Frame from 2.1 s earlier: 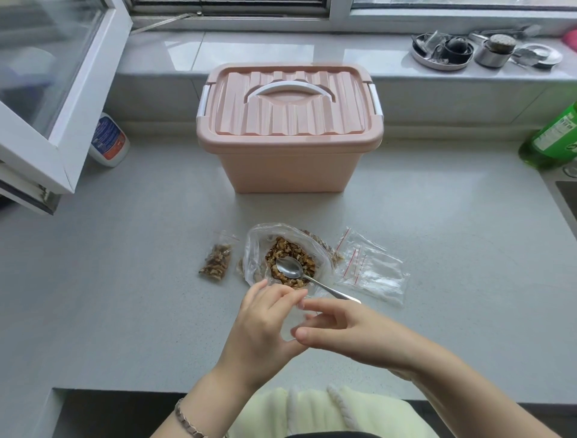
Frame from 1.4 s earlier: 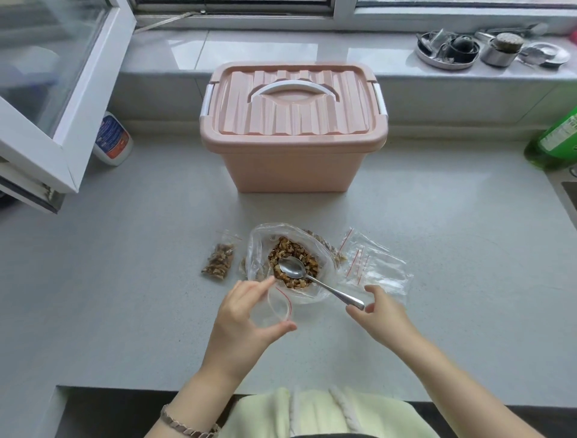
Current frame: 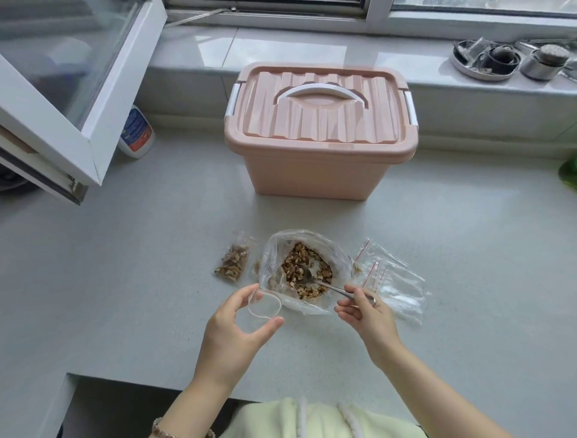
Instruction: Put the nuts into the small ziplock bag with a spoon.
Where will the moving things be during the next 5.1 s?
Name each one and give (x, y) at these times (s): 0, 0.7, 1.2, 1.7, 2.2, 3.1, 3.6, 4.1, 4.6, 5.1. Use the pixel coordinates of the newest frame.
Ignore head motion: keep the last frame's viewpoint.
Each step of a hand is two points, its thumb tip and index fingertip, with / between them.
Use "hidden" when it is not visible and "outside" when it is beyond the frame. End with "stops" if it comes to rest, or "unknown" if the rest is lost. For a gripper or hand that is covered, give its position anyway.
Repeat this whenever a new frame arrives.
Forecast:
metal spoon: (332, 288) (365, 272) (362, 273) (332, 290) (332, 291) (335, 280) (348, 274) (330, 286) (365, 275) (335, 291)
small clear ziplock bag: (261, 308) (294, 286) (285, 296) (259, 308) (260, 307) (289, 292) (265, 303) (261, 299) (287, 290) (289, 296)
left hand: (282, 321)/(264, 287) (311, 294)/(295, 259) (303, 304)/(285, 269) (280, 317)/(261, 282) (280, 317)/(261, 280) (310, 296)/(291, 261) (285, 312)/(266, 277) (281, 309)/(262, 274) (305, 296)/(286, 263) (311, 304)/(293, 271)
right hand: (354, 289)/(342, 288) (403, 249)/(385, 266) (384, 253)/(373, 271) (351, 283)/(337, 288) (361, 292)/(348, 293) (352, 258)/(341, 278) (370, 268)/(356, 274) (356, 281)/(342, 284) (406, 256)/(387, 270) (351, 277)/(335, 288)

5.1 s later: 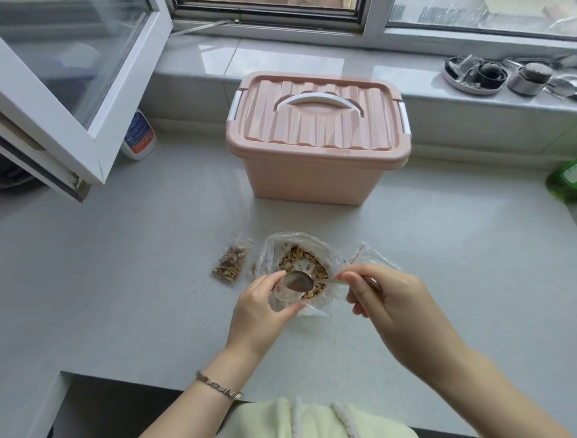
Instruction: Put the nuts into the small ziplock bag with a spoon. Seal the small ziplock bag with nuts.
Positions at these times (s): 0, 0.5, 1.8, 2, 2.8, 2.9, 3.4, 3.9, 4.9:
metal spoon: (329, 281) (337, 279) (340, 267) (335, 261) (339, 276) (345, 274) (345, 282) (338, 289) (338, 289)
small clear ziplock bag: (285, 293) (260, 300) (285, 282) (281, 284) (214, 288) (219, 276) (233, 282) stops
small clear ziplock bag: hidden hidden hidden hidden hidden hidden hidden (391, 289) (397, 299)
left hand: (306, 302)/(289, 271) (277, 311)/(261, 278) (304, 290)/(288, 259) (299, 291)/(283, 262) (229, 282)/(206, 273) (232, 270)/(209, 260) (250, 300)/(249, 284) (269, 294)/(275, 289) (329, 282)/(335, 298)
right hand: (344, 271)/(330, 283) (356, 272)/(346, 282) (366, 251)/(350, 268) (372, 260)/(350, 264) (359, 274)/(346, 284) (359, 276)/(347, 283) (360, 308)/(359, 312) (391, 331)/(393, 323) (381, 298)/(376, 296)

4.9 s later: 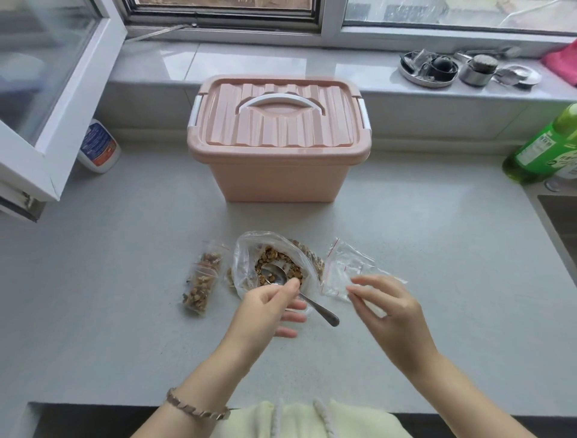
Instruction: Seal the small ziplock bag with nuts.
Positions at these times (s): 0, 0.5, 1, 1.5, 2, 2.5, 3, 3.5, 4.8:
small clear ziplock bag: (365, 291) (309, 293) (305, 308) (303, 315) (301, 307) (310, 324) (318, 322) (298, 312) (297, 325)
left hand: (297, 280)/(305, 296) (307, 305)/(316, 311) (308, 307)/(317, 314) (305, 315)/(310, 323) (305, 313)/(311, 321) (311, 320)/(309, 332) (308, 315)/(305, 332) (324, 341)/(310, 266) (302, 337)/(299, 299)
right hand: (349, 291)/(345, 289) (307, 304)/(301, 296) (297, 323)/(294, 310) (303, 318)/(297, 320) (302, 328)/(298, 322) (302, 317)/(298, 330) (309, 315)/(320, 329) (304, 304)/(305, 307) (280, 336)/(277, 314)

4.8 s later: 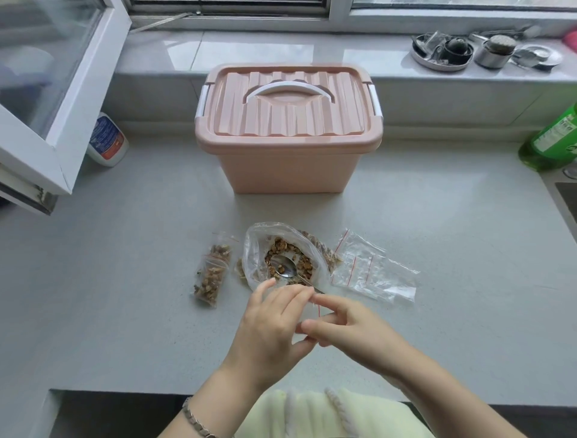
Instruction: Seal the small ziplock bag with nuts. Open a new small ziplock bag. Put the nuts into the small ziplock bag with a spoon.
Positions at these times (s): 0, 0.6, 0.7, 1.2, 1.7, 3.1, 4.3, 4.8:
metal spoon: (294, 275) (294, 275) (294, 275) (294, 275) (312, 252) (315, 245) (293, 279) (301, 284)
small clear ziplock bag: (310, 315) (297, 307) (296, 306) (246, 298) (244, 302) (274, 279) (242, 302) (249, 297)
left hand: (316, 327)/(312, 289) (306, 319)/(293, 279) (304, 319)/(290, 277) (270, 310)/(239, 266) (271, 310)/(247, 280) (295, 286)/(275, 252) (262, 315)/(241, 283) (267, 307)/(246, 274)
right hand: (294, 325)/(291, 304) (287, 317)/(287, 286) (291, 311)/(286, 292) (321, 303)/(328, 291) (340, 257)/(332, 254) (379, 221)/(364, 236) (334, 275)/(324, 279) (340, 285)/(329, 287)

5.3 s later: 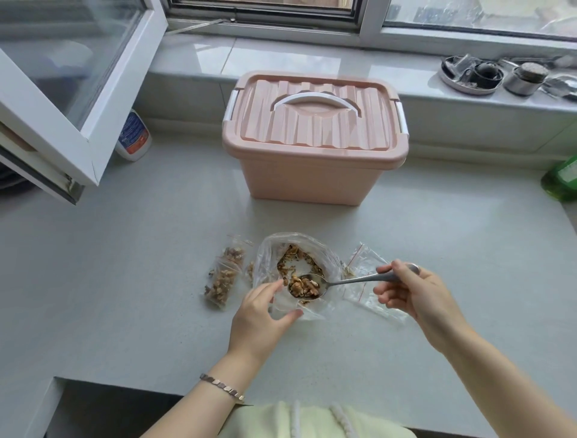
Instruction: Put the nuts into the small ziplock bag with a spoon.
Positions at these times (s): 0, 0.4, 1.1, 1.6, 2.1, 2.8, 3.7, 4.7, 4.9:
metal spoon: (352, 281) (324, 286) (324, 282) (325, 301) (343, 286) (344, 275) (328, 299) (307, 291) (330, 281)
small clear ziplock bag: (283, 302) (289, 308) (259, 312) (265, 313) (277, 309) (274, 310) (265, 308) (276, 309) (274, 308)
left hand: (300, 310)/(283, 276) (306, 312)/(288, 277) (274, 320)/(256, 290) (283, 323)/(263, 288) (293, 317)/(274, 282) (289, 319)/(273, 288) (281, 316)/(265, 286) (293, 315)/(278, 284) (289, 316)/(275, 285)
right hand: (391, 260)/(377, 271) (330, 271)/(326, 284) (345, 284)/(333, 283) (351, 298)/(339, 300) (381, 268)/(367, 278) (368, 268)/(356, 272) (355, 295)/(341, 297) (319, 278)/(312, 287) (354, 266)/(343, 277)

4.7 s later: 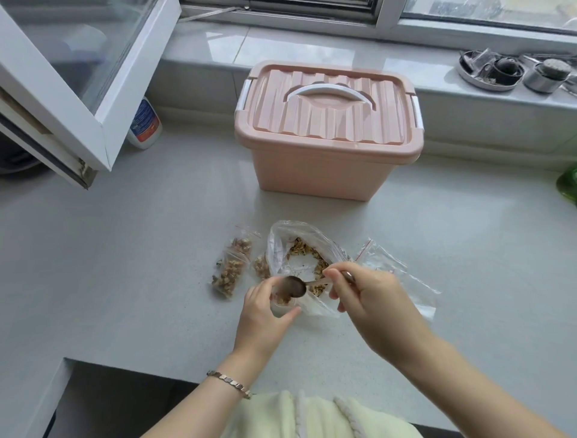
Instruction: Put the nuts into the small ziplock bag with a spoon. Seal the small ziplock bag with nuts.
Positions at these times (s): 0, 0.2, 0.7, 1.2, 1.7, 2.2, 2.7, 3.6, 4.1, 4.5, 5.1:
metal spoon: (317, 283) (340, 274) (343, 281) (343, 297) (349, 289) (332, 274) (334, 293) (341, 284) (327, 264) (350, 278) (357, 285)
small clear ziplock bag: (283, 301) (281, 300) (275, 303) (276, 302) (280, 300) (283, 297) (277, 301) (284, 297) (287, 282) (286, 285) (249, 297)
left hand: (300, 307)/(286, 276) (297, 308)/(283, 277) (290, 312)/(276, 283) (290, 311)/(277, 283) (294, 306)/(281, 277) (296, 302)/(280, 273) (289, 308)/(279, 281) (299, 301)/(286, 275) (302, 283)/(287, 265) (298, 286)/(284, 266) (264, 299)/(251, 278)
right hand: (330, 270)/(322, 280) (365, 260)/(353, 271) (367, 279)/(357, 282) (378, 294)/(365, 298) (388, 272)/(374, 281) (355, 275)/(338, 272) (357, 284)/(347, 289) (380, 268)/(365, 276) (347, 248)/(337, 258) (378, 273)/(364, 276) (392, 283)/(377, 286)

